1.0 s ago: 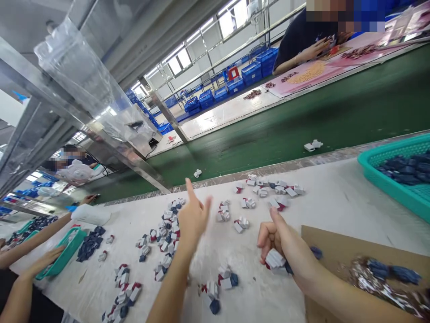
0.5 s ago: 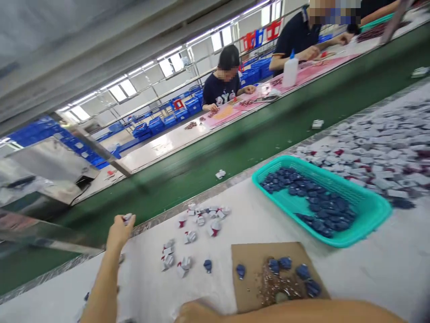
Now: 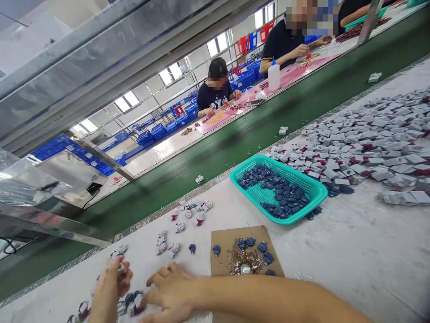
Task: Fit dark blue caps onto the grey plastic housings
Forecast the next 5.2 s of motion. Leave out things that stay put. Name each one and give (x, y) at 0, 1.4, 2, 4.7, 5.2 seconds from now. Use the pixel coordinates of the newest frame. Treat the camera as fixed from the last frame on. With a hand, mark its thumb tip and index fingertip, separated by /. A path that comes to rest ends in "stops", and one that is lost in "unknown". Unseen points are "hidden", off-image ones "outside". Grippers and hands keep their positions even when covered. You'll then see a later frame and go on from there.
grey housing with dark blue cap: (133, 302) (168, 309) stops
grey plastic housing: (121, 266) (205, 311) (199, 319) hidden hidden
grey plastic housing: (200, 179) (200, 179) (200, 179) hidden (140, 244)
left hand: (127, 262)/(129, 266) (213, 314)/(214, 307) (210, 317)/(210, 307) (127, 212)/(127, 213) (144, 239)/(147, 241)
right hand: (143, 316)/(148, 308) (257, 266)/(257, 281) (233, 284)/(236, 291) unknown

